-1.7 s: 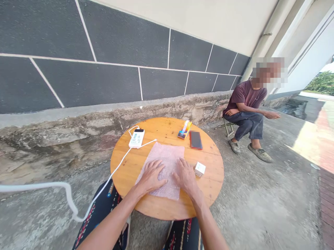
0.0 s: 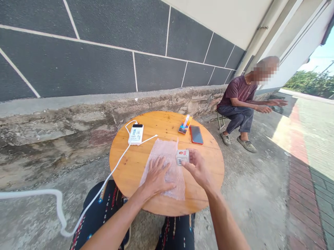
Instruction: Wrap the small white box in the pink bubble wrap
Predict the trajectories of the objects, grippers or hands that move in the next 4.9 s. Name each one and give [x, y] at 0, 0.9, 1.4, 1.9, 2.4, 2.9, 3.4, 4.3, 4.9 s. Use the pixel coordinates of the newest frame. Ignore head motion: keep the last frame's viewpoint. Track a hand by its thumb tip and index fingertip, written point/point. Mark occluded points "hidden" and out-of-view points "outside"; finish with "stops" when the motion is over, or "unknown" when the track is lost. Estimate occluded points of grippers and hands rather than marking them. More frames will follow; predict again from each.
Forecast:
small white box: [183, 158] [170, 160] [170, 165] stops
pink bubble wrap sheet: [165, 167] [165, 167] [165, 167] [165, 167] [165, 167] [169, 164] [169, 161] [170, 159] [171, 158]
left hand: [173, 187]/[171, 164] [164, 176]/[164, 155] [164, 176]/[165, 155] [164, 176]/[166, 155] [160, 175]/[165, 156] [156, 185]/[162, 182] [162, 176]/[163, 178] [163, 166]/[165, 167] [164, 161]/[166, 161]
right hand: [184, 162]/[185, 153] [171, 166]/[173, 156] [172, 171]/[172, 159] [171, 171]/[170, 158] [179, 188]/[177, 177] [184, 187]/[179, 187] [174, 169]/[171, 157] [182, 161]/[176, 157] [184, 164]/[187, 155]

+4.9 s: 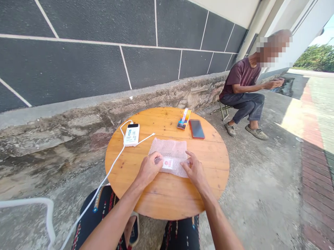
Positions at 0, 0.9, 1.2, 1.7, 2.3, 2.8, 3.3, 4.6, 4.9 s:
left hand: [161, 161]/[163, 161] [159, 163]/[162, 156] [146, 166]/[151, 162] [151, 169]/[149, 170] [157, 162]/[149, 155] [162, 160]/[161, 163] [161, 168]/[165, 164] [166, 167]/[166, 172] [165, 166]/[166, 172]
right hand: [183, 163]/[186, 152] [169, 168]/[164, 167] [170, 168]/[165, 168] [170, 170]/[165, 167] [170, 170]/[166, 169] [169, 169]/[164, 167] [169, 169]/[164, 168] [175, 169]/[172, 155] [191, 166]/[193, 165]

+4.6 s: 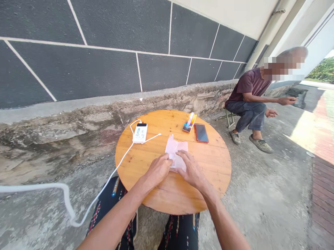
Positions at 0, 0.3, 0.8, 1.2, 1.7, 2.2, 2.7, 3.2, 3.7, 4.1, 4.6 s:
pink bubble wrap sheet: [176, 153] [178, 156] [178, 155] [177, 155] [176, 154] [174, 153] [172, 154] [171, 153] [169, 149] [169, 151] [171, 154]
left hand: [171, 164]/[170, 168] [170, 163]/[170, 169] [170, 162]/[172, 168] [170, 163]/[174, 166] [168, 165]/[173, 169] [169, 165]/[173, 169] [168, 164]/[174, 168] [164, 166]/[173, 167] [168, 160]/[169, 158] [172, 158]/[170, 159] [168, 162]/[172, 161]
right hand: [179, 167]/[177, 154] [194, 166]/[195, 166] [186, 163]/[190, 158] [184, 164]/[188, 154] [181, 161]/[187, 150] [177, 157]/[182, 147] [177, 158]/[177, 151] [174, 164]/[175, 152] [174, 163]/[174, 150] [175, 165]/[174, 149] [182, 160]/[178, 150]

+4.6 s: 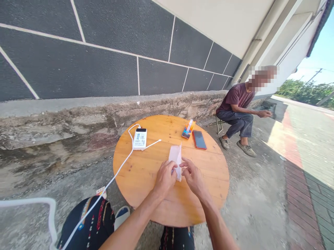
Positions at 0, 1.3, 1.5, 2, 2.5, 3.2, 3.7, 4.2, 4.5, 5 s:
right hand: [187, 168]/[183, 158] [185, 148]/[183, 150] [184, 149]/[182, 152] [187, 159]/[179, 161] [183, 156]/[178, 159] [185, 154]/[183, 149] [187, 168]/[181, 165] [181, 182]/[178, 171] [181, 182]/[176, 174] [180, 181]/[175, 173]

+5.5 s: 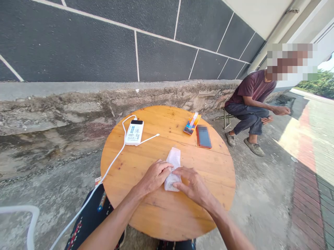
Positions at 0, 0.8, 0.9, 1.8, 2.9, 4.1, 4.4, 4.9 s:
small white box: [172, 180] [174, 174] [175, 174] [174, 171] [172, 177] stops
left hand: [169, 167]/[177, 170] [168, 176]/[175, 168] [169, 174]/[175, 167] [167, 169]/[170, 159] [166, 176]/[171, 169] [166, 173]/[170, 168] stops
right hand: [174, 184]/[172, 174] [175, 179]/[175, 168] [173, 184]/[175, 167] [173, 167]/[173, 169] [178, 165]/[176, 165] [174, 157]/[173, 153] [175, 158]/[173, 154] [176, 166]/[171, 164]

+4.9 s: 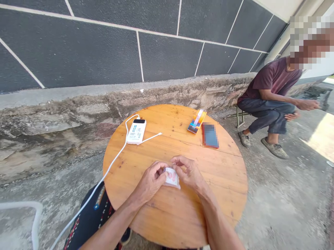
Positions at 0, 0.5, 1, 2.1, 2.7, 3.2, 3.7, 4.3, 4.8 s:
small white box: [172, 177] [171, 176] [165, 173] [171, 176] [172, 177] [172, 177] [171, 175] [168, 176] [163, 177]
pink bubble wrap sheet: [172, 176] [171, 176] [165, 173] [172, 177] [172, 178] [172, 177] [170, 176] [167, 176] [162, 177]
left hand: [166, 173]/[170, 168] [167, 170]/[170, 166] [167, 172]/[170, 167] [165, 172]/[168, 163] [164, 175]/[172, 171] [163, 176]/[171, 177] [158, 172]/[161, 165] [159, 173]/[162, 165] [151, 170]/[155, 164]
right hand: [175, 166]/[171, 164] [176, 167]/[169, 167] [176, 186]/[160, 178] [171, 183]/[176, 162] [171, 183]/[176, 163] [170, 184]/[176, 163] [173, 181]/[177, 162] [167, 182]/[174, 164] [172, 183]/[177, 164]

